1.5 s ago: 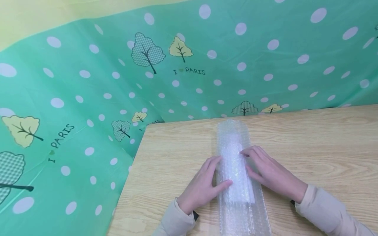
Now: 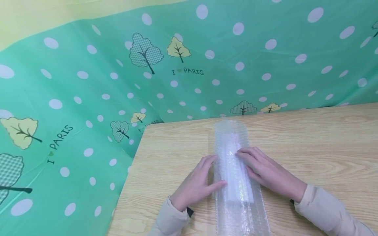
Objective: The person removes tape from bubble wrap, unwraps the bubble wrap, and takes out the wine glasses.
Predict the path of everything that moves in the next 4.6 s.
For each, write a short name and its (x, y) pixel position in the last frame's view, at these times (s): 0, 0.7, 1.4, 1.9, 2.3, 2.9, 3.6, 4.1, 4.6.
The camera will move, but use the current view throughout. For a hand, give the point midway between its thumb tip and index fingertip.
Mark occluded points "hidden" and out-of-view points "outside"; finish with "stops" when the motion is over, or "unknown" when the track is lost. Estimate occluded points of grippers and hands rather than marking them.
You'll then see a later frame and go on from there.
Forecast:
left hand: (220, 169) (217, 169) (215, 169) (216, 169) (215, 167) (214, 167) (212, 168) (209, 164) (206, 165)
right hand: (240, 161) (242, 163) (242, 165) (238, 170) (238, 171) (241, 173) (247, 170) (256, 164) (266, 162)

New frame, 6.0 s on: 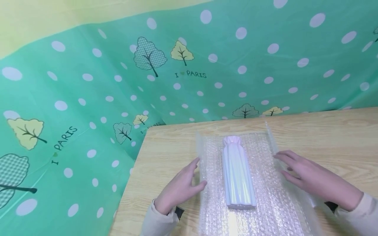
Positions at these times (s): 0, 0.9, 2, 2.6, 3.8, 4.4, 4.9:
left hand: (201, 170) (197, 172) (187, 186) (183, 182) (193, 171) (204, 168) (210, 164)
right hand: (277, 165) (289, 166) (295, 168) (296, 169) (281, 161) (267, 160) (258, 157)

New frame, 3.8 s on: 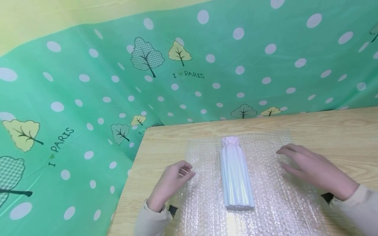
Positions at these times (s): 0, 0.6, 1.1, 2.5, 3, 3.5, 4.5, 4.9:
left hand: (192, 172) (202, 169) (208, 165) (222, 162) (226, 164) stops
right hand: (279, 161) (265, 160) (256, 158) (242, 159) (239, 160) stops

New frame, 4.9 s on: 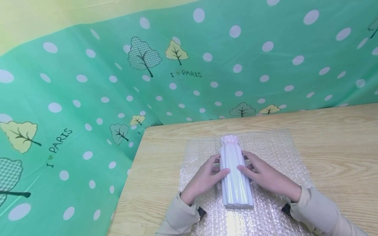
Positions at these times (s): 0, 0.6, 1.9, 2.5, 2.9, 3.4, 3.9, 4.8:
white ribbed vase: (235, 172) (235, 172) (234, 165) (233, 163) (233, 162) (232, 161) (232, 158) (233, 152)
right hand: (237, 159) (237, 159) (240, 154) (240, 154) (240, 153) (240, 152) (240, 152) (242, 156)

